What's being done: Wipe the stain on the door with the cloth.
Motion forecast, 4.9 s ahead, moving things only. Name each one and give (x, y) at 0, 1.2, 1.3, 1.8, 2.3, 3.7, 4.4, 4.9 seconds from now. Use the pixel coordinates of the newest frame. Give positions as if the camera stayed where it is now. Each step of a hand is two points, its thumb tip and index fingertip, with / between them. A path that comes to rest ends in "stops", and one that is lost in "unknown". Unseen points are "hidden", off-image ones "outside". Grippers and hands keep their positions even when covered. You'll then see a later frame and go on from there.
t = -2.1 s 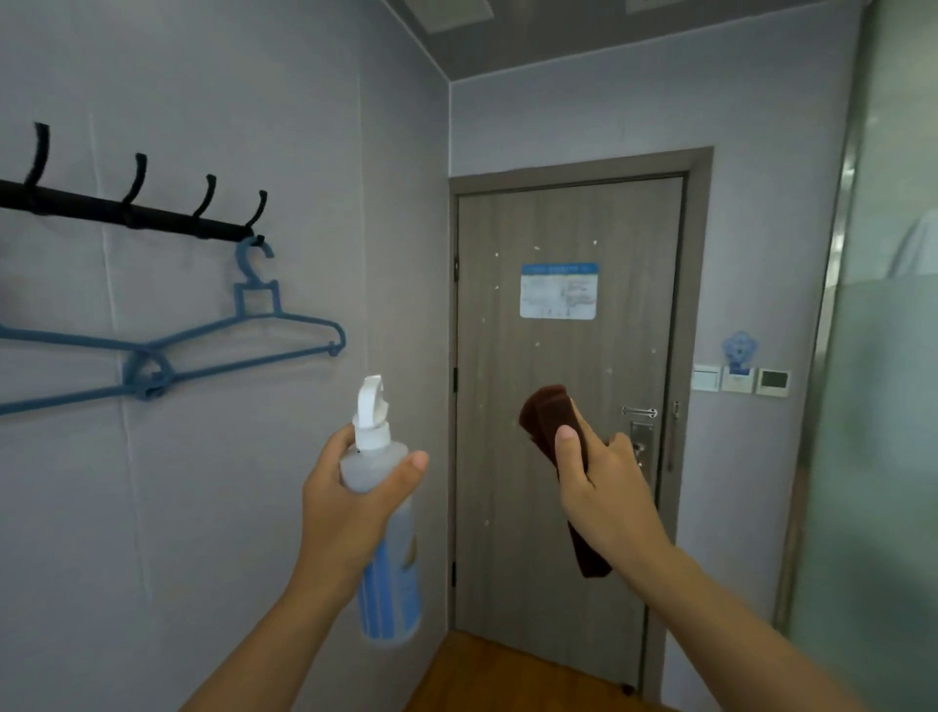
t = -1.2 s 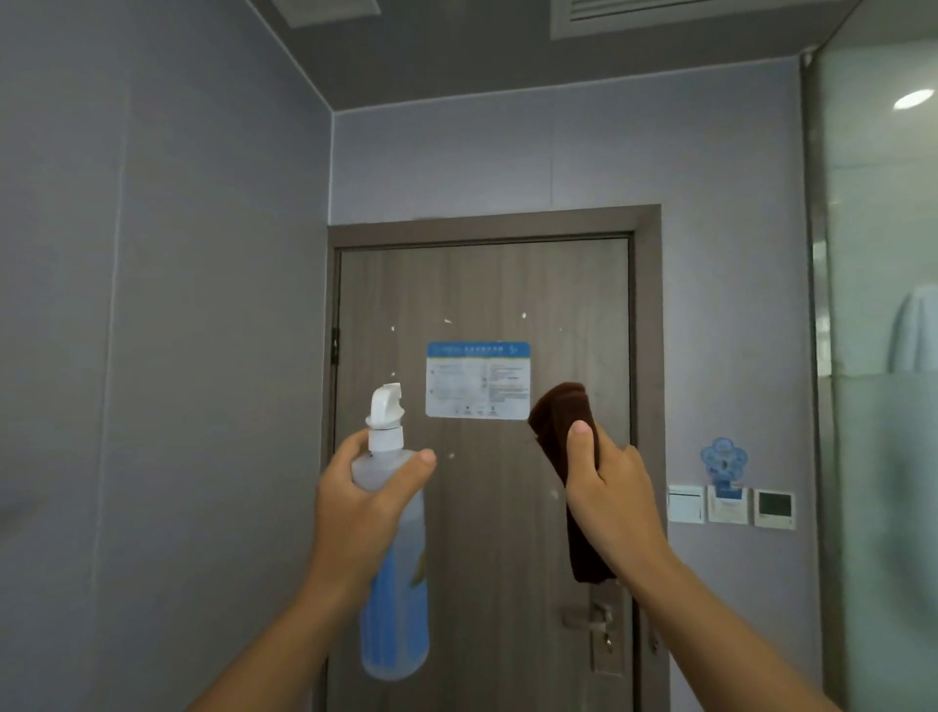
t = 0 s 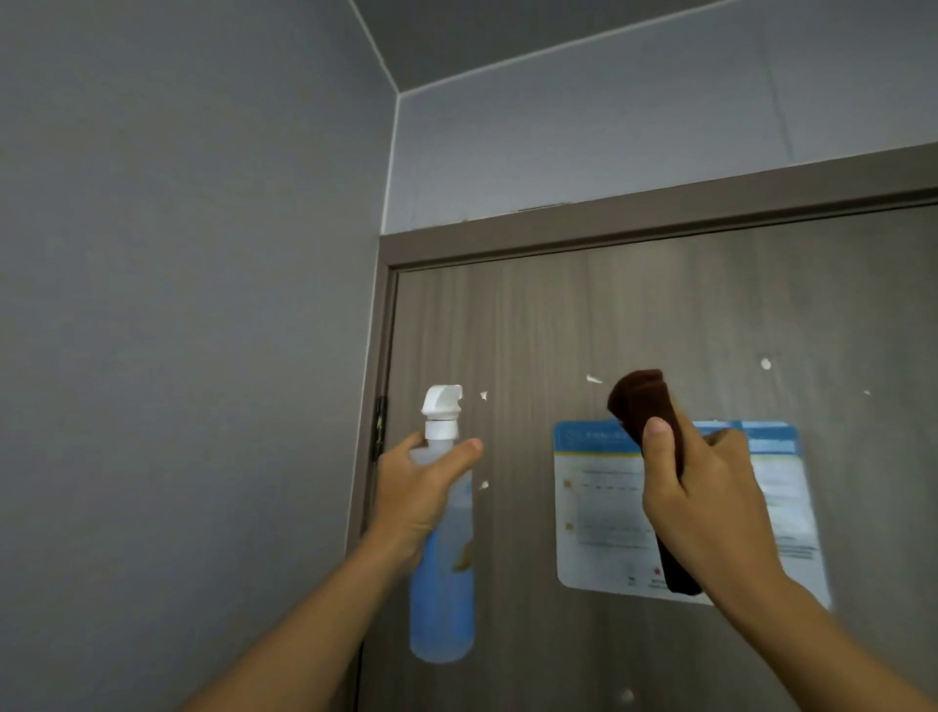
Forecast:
spray bottle of blue cleaner: (443, 546) (445, 510) (444, 507) (431, 505) (429, 515) (396, 517) stops
dark brown cloth: (660, 467) (576, 424) (577, 425) (572, 421) (560, 389) (528, 397) (525, 373) (519, 411)
left hand: (475, 447)/(466, 453) (470, 435)/(465, 436) (470, 433)/(464, 435) (455, 435)/(460, 427) (452, 435)/(450, 434) (416, 453)/(421, 453) (418, 455)/(422, 455) (430, 458)/(422, 457)
right hand: (660, 422)/(652, 413) (566, 399)/(576, 395) (567, 400)/(576, 393) (558, 398)/(569, 374) (540, 374)/(563, 335) (496, 409)/(494, 372) (494, 386)/(492, 353) (498, 434)/(491, 402)

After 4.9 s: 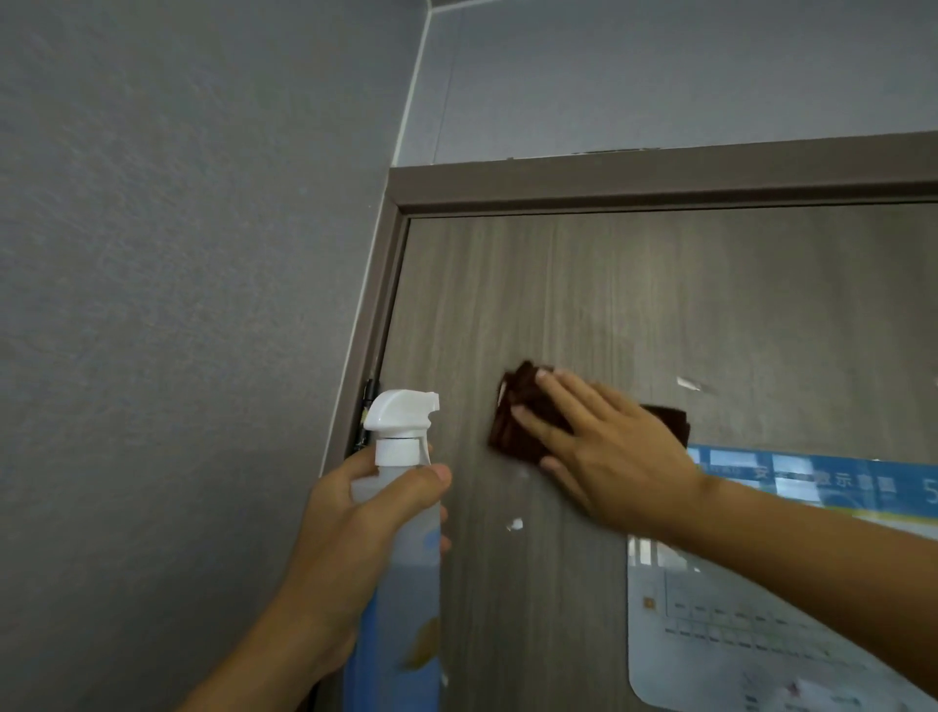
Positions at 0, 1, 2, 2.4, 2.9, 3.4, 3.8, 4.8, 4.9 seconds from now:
spray bottle of blue cleaner: (397, 587) (348, 414) (352, 484) (351, 488) (351, 476) (349, 484) (369, 505) (381, 504) (382, 504)
dark brown cloth: (579, 423) (553, 322) (563, 453) (553, 422) (482, 391) (546, 325) (537, 432) (574, 334) (552, 377)
left hand: (469, 487)/(445, 481) (455, 321)/(398, 305) (433, 369)/(408, 379) (436, 369)/(406, 386) (428, 351)/(408, 366) (427, 358)/(398, 377) (452, 387)/(425, 396) (462, 383)/(443, 394) (470, 384)/(447, 393)
right hand: (548, 454)/(533, 406) (506, 334)/(507, 277) (542, 491)/(509, 445) (518, 451)/(495, 393) (442, 425)/(420, 373) (500, 341)/(496, 287) (517, 467)/(491, 413) (529, 348)/(536, 290) (510, 398)/(507, 336)

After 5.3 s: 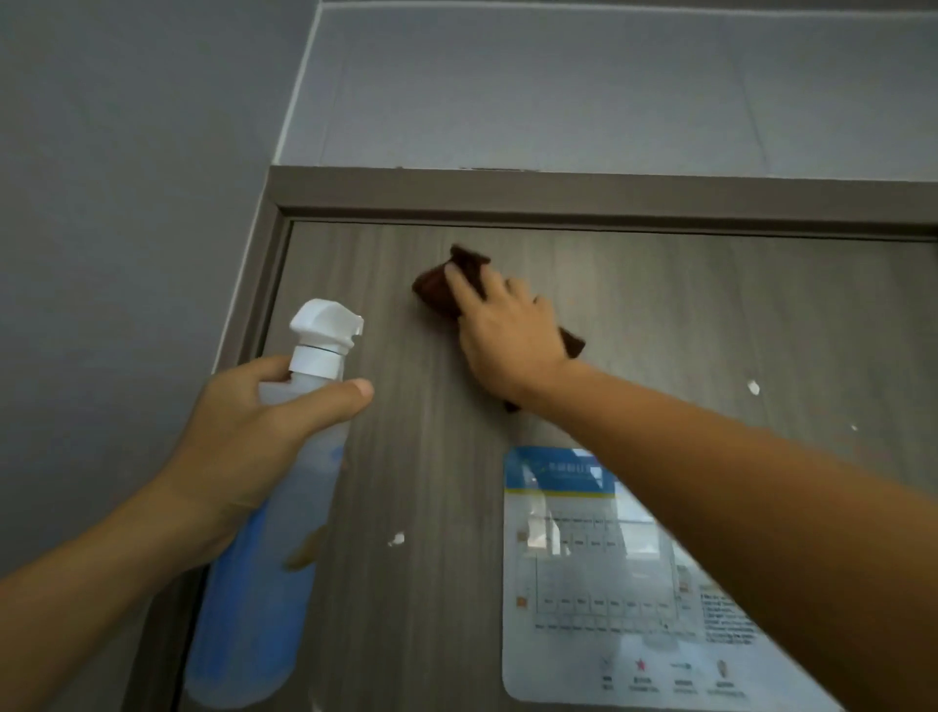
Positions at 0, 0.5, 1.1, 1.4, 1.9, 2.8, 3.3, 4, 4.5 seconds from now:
spray bottle of blue cleaner: (274, 531) (467, 553) (528, 560) (526, 554) (502, 561) (451, 554) (435, 556) (437, 550) (438, 540)
dark brown cloth: (490, 316) (668, 303) (667, 322) (673, 330) (647, 352) (597, 382) (611, 423) (617, 423) (573, 357)
left hand: (380, 393)/(346, 403) (543, 416)/(522, 435) (603, 443)/(574, 451) (581, 437)/(566, 445) (563, 432)/(539, 445) (517, 423)/(490, 433) (506, 429)/(480, 437) (505, 421)/(483, 432) (503, 408)/(474, 423)
right hand: (462, 318)/(453, 257) (623, 311)/(628, 242) (622, 337)/(620, 270) (630, 342)/(626, 277) (614, 355)/(604, 297) (566, 392)/(549, 343) (597, 455)/(558, 417) (600, 448)/(564, 412) (540, 367)/(524, 319)

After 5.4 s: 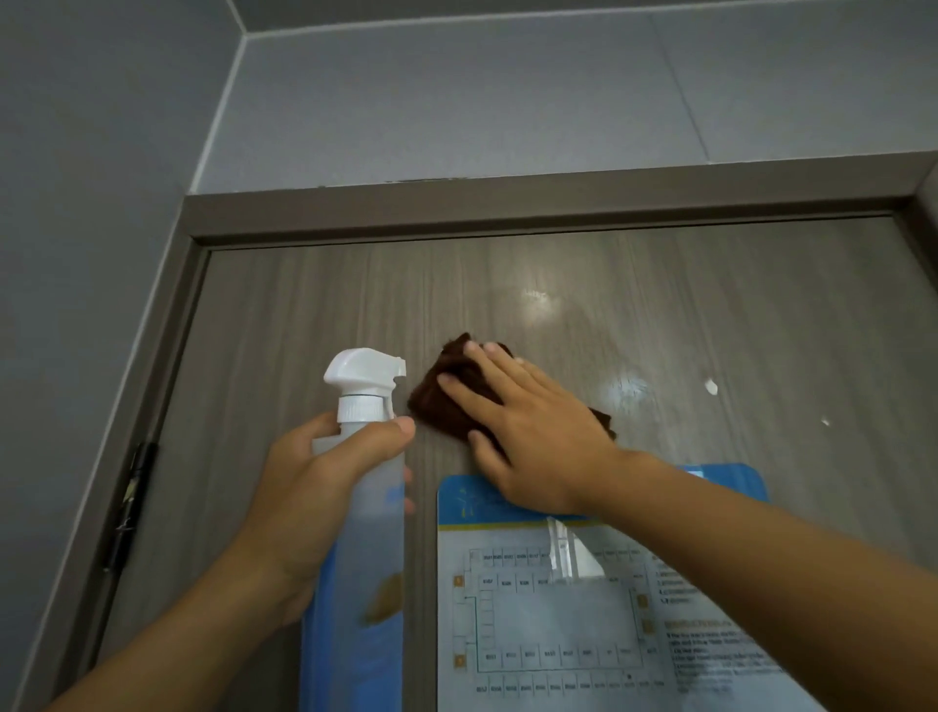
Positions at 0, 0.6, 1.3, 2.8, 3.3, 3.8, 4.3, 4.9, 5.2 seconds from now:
spray bottle of blue cleaner: (356, 580) (386, 566) (385, 549) (410, 596) (279, 574) (190, 561) (186, 535) (201, 580) (252, 561)
dark brown cloth: (501, 407) (522, 389) (528, 412) (507, 406) (461, 330) (517, 348) (418, 412) (417, 409) (445, 392)
left hand: (408, 429)/(403, 443) (449, 411)/(428, 431) (456, 382)/(441, 409) (468, 411)/(459, 434) (353, 399)/(335, 424) (290, 399)/(273, 415) (271, 379)/(254, 398) (279, 408)/(271, 428) (342, 386)/(320, 407)
right hand: (474, 434)/(450, 371) (489, 421)/(463, 356) (493, 442)/(463, 386) (474, 443)/(439, 394) (415, 337)/(409, 284) (474, 352)/(487, 298) (393, 445)/(364, 385) (387, 451)/(354, 388) (392, 407)/(405, 341)

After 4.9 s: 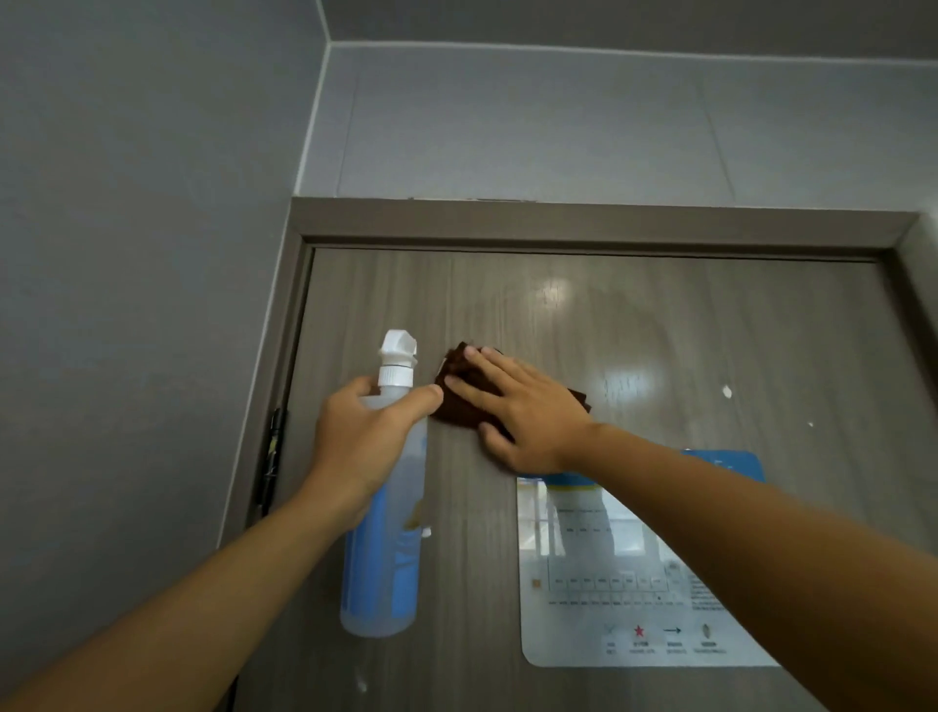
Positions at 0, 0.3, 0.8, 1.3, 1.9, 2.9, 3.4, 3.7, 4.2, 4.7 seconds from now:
spray bottle of blue cleaner: (387, 506) (430, 494) (591, 507) (806, 557) (788, 531) (711, 564) (708, 569) stops
dark brown cloth: (504, 393) (523, 382) (619, 377) (890, 343) (908, 351) (789, 397) (766, 368) (779, 435) (755, 395) (762, 362)
left hand: (443, 389)/(418, 402) (494, 376)/(465, 390) (643, 382)/(607, 399) (849, 446)/(797, 452) (821, 429)/(794, 435) (735, 457)/(710, 463) (728, 460)/(704, 460) stops
right hand: (480, 425)/(452, 374) (482, 391)/(490, 338) (577, 391)/(576, 337) (853, 343)/(857, 287) (869, 354)/(874, 299) (771, 416)/(743, 367) (746, 371)/(737, 321) (763, 448)/(736, 394) (739, 411)/(714, 360) (744, 370)/(730, 320)

